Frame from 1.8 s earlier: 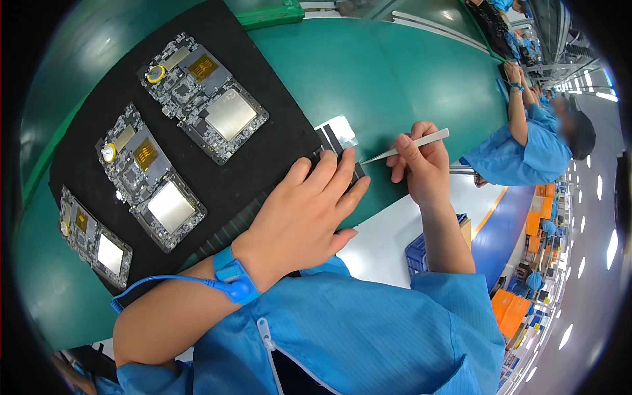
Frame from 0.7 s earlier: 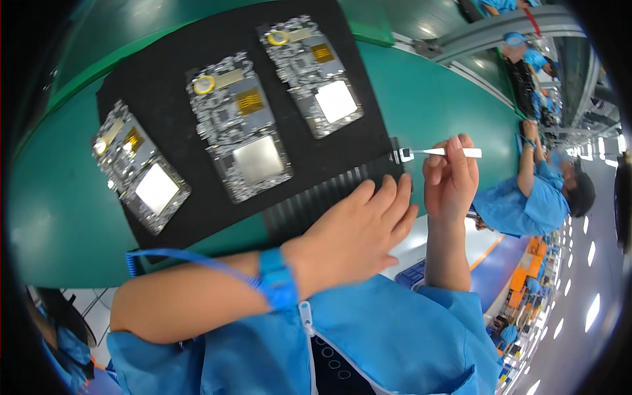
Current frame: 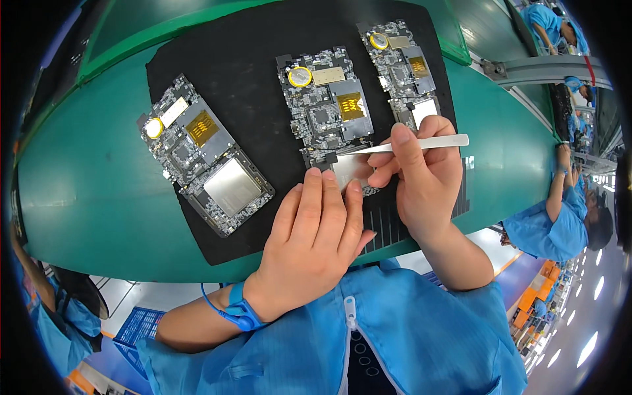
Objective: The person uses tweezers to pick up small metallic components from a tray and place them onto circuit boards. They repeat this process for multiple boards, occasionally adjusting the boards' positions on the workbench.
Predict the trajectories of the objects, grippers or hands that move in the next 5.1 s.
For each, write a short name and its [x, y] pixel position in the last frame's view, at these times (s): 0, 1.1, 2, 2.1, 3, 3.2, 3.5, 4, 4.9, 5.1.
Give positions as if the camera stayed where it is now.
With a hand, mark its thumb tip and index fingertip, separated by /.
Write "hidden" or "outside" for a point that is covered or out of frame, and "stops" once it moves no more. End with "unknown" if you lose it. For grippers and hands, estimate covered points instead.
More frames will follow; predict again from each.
metal tweezers: [405, 145] [408, 158] [443, 179] [456, 178] [487, 205] [488, 201] [492, 203] [388, 166] [259, 138] [261, 138]
small black adhesive pad: hidden hidden hidden hidden hidden hidden hidden [318, 174] [234, 182] [235, 181]
left hand: [357, 234]/[353, 189] [359, 253]/[351, 198] [348, 244]/[347, 199] [350, 245]/[350, 199] [440, 246]/[459, 210] [446, 249]/[462, 210] [447, 248]/[463, 210] [286, 260]/[270, 227] [272, 246]/[241, 209] [272, 245]/[241, 208]
right hand: [403, 128]/[415, 136] [399, 148]/[418, 147] [454, 169]/[462, 168] [472, 169]/[476, 169] [490, 196]/[492, 198] [486, 195]/[490, 197] [497, 195]/[498, 199] [398, 148]/[407, 152] [242, 123]/[270, 118] [245, 123]/[273, 113]

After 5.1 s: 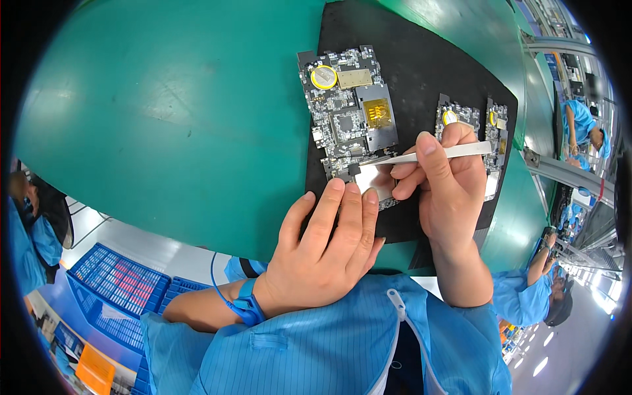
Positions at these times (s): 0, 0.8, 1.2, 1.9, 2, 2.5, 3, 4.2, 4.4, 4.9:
metal tweezers: [429, 155] [437, 178] [423, 192] [471, 203] [524, 226] [513, 181] [516, 255] [488, 241] stops
black foam tray with three circuit boards: [418, 125] [418, 125] [418, 125] [418, 125] [418, 125] [431, 152] [498, 229] [566, 267] stops
left hand: [371, 240]/[368, 199] [365, 236]/[369, 198] [364, 237]/[365, 199] [357, 239]/[366, 201] [345, 243]/[354, 193] [312, 137]/[309, 149] [507, 208]/[491, 209] [429, 261]/[455, 231] stops
right hand: [429, 138]/[441, 142] [430, 173]/[452, 171] [405, 185]/[429, 189] [497, 191]/[507, 188] [539, 204]/[540, 197] [507, 176]/[497, 172] [513, 246]/[511, 242] [486, 231]/[482, 235] stops

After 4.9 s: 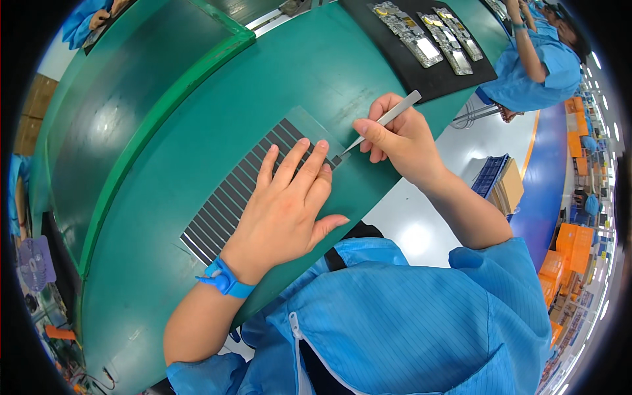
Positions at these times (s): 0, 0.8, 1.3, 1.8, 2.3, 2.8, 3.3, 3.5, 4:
metal tweezers: [381, 121] [341, 40] [262, 34] [264, 36] [274, 22] [297, 1] [286, 13] [285, 12] [278, 18]
small black adhesive pad: [336, 160] [285, 48] [218, 57] [224, 53] [232, 35] [257, 10] [245, 32] [242, 33] [236, 40]
left hand: [337, 222]/[322, 172] [295, 194]/[292, 153] [214, 146]/[218, 137] [192, 147]/[206, 145] [202, 154]/[205, 145] [318, 222]/[314, 171] [241, 178]/[241, 160] [237, 176]/[236, 161] [233, 172]/[232, 160]
right hand: [358, 123]/[371, 124] [348, 24]/[341, 33] [267, 18]/[263, 31] [274, 20]/[269, 32] [282, 10]/[275, 21] outside outside/[290, 9] outside/[291, 10] [292, 1]/[284, 13]

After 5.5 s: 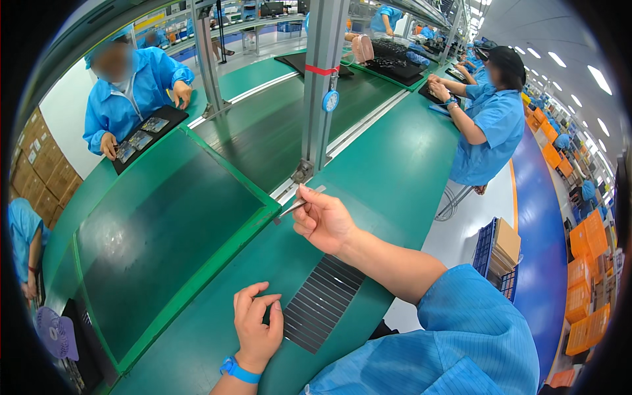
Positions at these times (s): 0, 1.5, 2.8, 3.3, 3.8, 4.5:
metal tweezers: [301, 201] [311, 183] [279, 300] [280, 302] [281, 299] [284, 314]
black foam tray with three circuit boards: [147, 137] [172, 205] [237, 327] stops
small black adhesive pad: [276, 220] hidden [263, 333] stops
left hand: [275, 305]/[277, 300] [176, 270]/[171, 270] [303, 362]/[282, 346] [302, 361]/[284, 345] [302, 356]/[285, 345] [309, 360]/[285, 345]
right hand: [305, 184]/[302, 196] [317, 166]/[314, 175] [267, 302]/[278, 289] [267, 303]/[278, 291] [269, 304]/[279, 290] [274, 320]/[283, 306]

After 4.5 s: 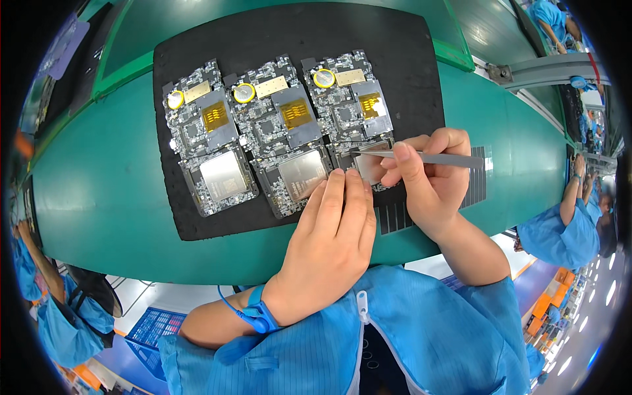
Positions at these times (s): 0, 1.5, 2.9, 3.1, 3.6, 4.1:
metal tweezers: [419, 158] [506, 164] [514, 154] [428, 143] [363, 152] [355, 147]
small black adhesive pad: hidden hidden [482, 148] [362, 155] [284, 169] [280, 167]
left hand: [359, 227]/[362, 188] [418, 252]/[437, 215] [444, 247]/[457, 205] [351, 244]/[341, 197] [331, 231]/[313, 193] [329, 231]/[310, 191]
right hand: [399, 151]/[425, 148] [506, 152]/[512, 156] [520, 140]/[520, 151] [436, 123]/[443, 130] [342, 140]/[372, 137] [339, 136]/[366, 133]

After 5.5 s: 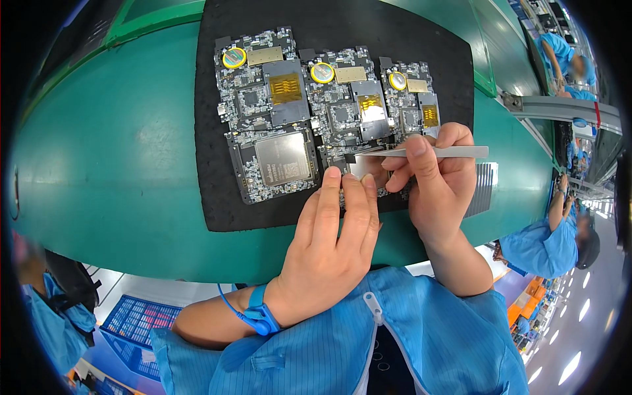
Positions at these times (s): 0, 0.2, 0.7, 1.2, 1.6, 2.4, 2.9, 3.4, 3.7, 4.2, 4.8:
metal tweezers: [423, 152] [420, 151] [421, 150] [417, 164] [407, 192] [510, 182] [510, 179] [464, 153] [364, 128] [341, 137] [340, 140]
small black adhesive pad: hidden hidden hidden hidden hidden hidden hidden [406, 148] [271, 139] [258, 143] hidden
right hand: [417, 139]/[433, 143] [412, 139]/[431, 142] [411, 139]/[431, 140] [399, 159]/[424, 153] [367, 179]/[398, 177] [514, 174]/[512, 179] [513, 172]/[513, 174] [475, 140]/[475, 152] [343, 111]/[371, 114] [324, 117]/[356, 126] [316, 127]/[348, 127]

